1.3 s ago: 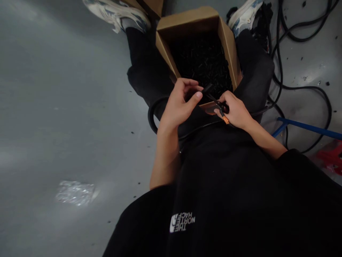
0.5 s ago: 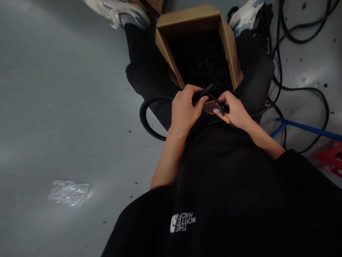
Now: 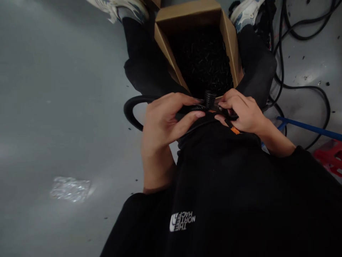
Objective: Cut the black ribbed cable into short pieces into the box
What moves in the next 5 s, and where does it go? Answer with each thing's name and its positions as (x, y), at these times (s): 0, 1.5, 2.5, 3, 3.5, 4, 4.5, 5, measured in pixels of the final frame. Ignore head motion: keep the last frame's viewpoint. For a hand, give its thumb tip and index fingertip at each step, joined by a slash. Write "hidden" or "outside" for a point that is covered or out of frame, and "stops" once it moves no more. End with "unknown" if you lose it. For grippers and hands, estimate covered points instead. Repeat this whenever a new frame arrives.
black ribbed cable: (129, 109) (136, 113) (128, 126) (127, 134) (126, 134) (130, 128) (130, 139) (129, 135)
scissors with black and orange handles: (222, 114) (218, 110) (220, 119) (216, 109) (217, 104) stops
left hand: (207, 115)/(200, 108) (209, 101)/(203, 100) (207, 113)/(204, 121) (193, 91)/(192, 89) (201, 91)/(193, 84) (205, 98)/(197, 98) (202, 99)/(200, 97) (202, 100)/(202, 97)
right hand: (217, 118)/(219, 109) (205, 114)/(209, 94) (211, 124)/(217, 112) (213, 116)/(214, 105) (208, 110)/(215, 102) (208, 113)/(213, 101) (205, 111)/(215, 101) (207, 111)/(217, 105)

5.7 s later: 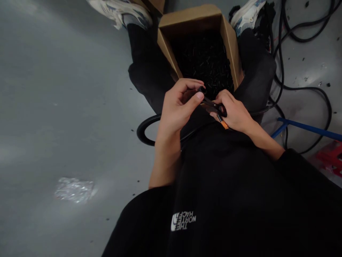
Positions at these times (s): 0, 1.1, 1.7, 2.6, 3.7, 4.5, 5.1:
black ribbed cable: (141, 131) (139, 126) (147, 122) (137, 125) (139, 124) (207, 99) (191, 89)
scissors with black and orange handles: (215, 108) (222, 111) (224, 112) (221, 106) (222, 106) (218, 112) (217, 102)
left hand: (205, 91)/(202, 90) (212, 103)/(212, 101) (210, 102)/(207, 115) (201, 93)/(193, 88) (210, 99)/(210, 94) (206, 100)/(201, 114) (191, 90)/(192, 89)
right hand: (210, 115)/(213, 106) (210, 119)/(220, 104) (212, 126)/(217, 107) (217, 114)/(220, 104) (209, 108)/(216, 96) (210, 117)/(215, 109) (210, 110)/(214, 101)

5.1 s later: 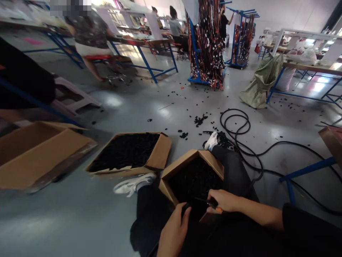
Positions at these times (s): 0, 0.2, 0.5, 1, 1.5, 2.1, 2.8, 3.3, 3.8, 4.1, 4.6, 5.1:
black ribbed cable: (186, 208) outside outside outside (188, 214) outside outside (159, 252) (161, 249) (161, 250) outside (185, 233)
scissors with black and orange handles: (210, 203) (210, 205) (205, 206) (203, 199) (204, 212) (205, 209) (207, 209) (205, 204) (206, 206) (207, 205) (209, 204) (204, 206)
left hand: (186, 209)/(187, 207) (187, 206)/(186, 204) (191, 201)/(191, 198) (188, 201)/(187, 199) (189, 218)/(185, 223) (193, 210)/(189, 210) unknown
right hand: (208, 215)/(208, 203) (209, 215)/(208, 205) (207, 210)/(203, 204) (202, 206)/(202, 199) (200, 216)/(200, 209) (201, 216)/(205, 207) (206, 215)/(206, 208) (202, 211)/(203, 202) (201, 213)/(203, 203) (202, 215)/(204, 204) (207, 211)/(207, 203) (203, 207)/(203, 202)

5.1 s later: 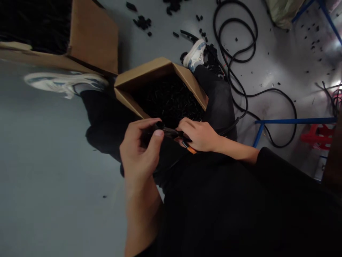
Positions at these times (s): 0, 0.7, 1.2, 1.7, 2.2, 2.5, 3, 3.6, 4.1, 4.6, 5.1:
black ribbed cable: (152, 158) (159, 136) (171, 137) (166, 135) (170, 133) (170, 132) (155, 134) (145, 137) (135, 179) (166, 162) (178, 156)
scissors with black and orange handles: (179, 136) (182, 136) (190, 138) (183, 136) (185, 137) (185, 135) (185, 131) (189, 131) (188, 138) (183, 138) (194, 114)
right hand: (177, 137)/(177, 132) (178, 139)/(180, 134) (183, 147)/(186, 138) (176, 144)/(180, 134) (177, 145)/(181, 133) (175, 145)/(179, 133) (181, 139)/(184, 130) (185, 138)/(186, 130) (183, 145)/(184, 137) (181, 145)/(183, 138) (185, 114)/(187, 113)

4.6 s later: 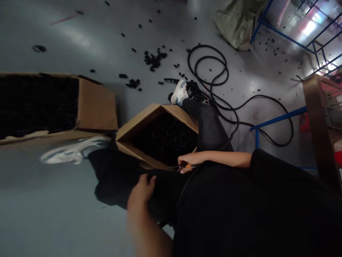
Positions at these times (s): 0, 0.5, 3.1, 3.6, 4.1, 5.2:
black ribbed cable: (171, 195) (184, 185) hidden hidden hidden (162, 178)
scissors with black and orange handles: (182, 166) (188, 140) (184, 160) (181, 163) (178, 160) (175, 175)
right hand: (180, 173)/(181, 166) (180, 143)/(182, 141) (188, 165)/(182, 160) (181, 169)/(178, 162) (178, 172)/(175, 161) (175, 182)/(171, 173)

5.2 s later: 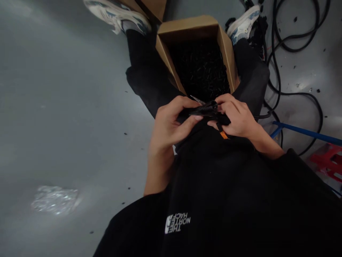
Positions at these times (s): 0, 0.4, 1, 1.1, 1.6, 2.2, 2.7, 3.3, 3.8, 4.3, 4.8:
black ribbed cable: (203, 110) (203, 110) (190, 101) (190, 97) (205, 111) (189, 105) (137, 116) (157, 127) (184, 88) (190, 113) (181, 103)
scissors with black and orange handles: (214, 116) (213, 113) (212, 112) (211, 111) (212, 115) (210, 112) (210, 106) (206, 109) (206, 108) (198, 117) (199, 112)
left hand: (202, 117)/(198, 109) (200, 109)/(202, 116) (187, 95)/(182, 96) (178, 90)/(179, 90) (198, 117)/(193, 109) (192, 108)/(182, 107) (94, 81)/(101, 77) (152, 100)/(141, 70) (187, 103)/(163, 91) (190, 122)/(181, 113) (182, 114)/(166, 106)
right hand: (210, 122)/(212, 112) (209, 120)/(212, 110) (211, 116)/(209, 107) (210, 116)/(208, 106) (209, 119)/(208, 108) (204, 120)/(205, 109) (207, 114)/(209, 104) (204, 119)/(203, 107) (193, 120)/(199, 104) (193, 120)/(192, 109) (195, 117)/(194, 107)

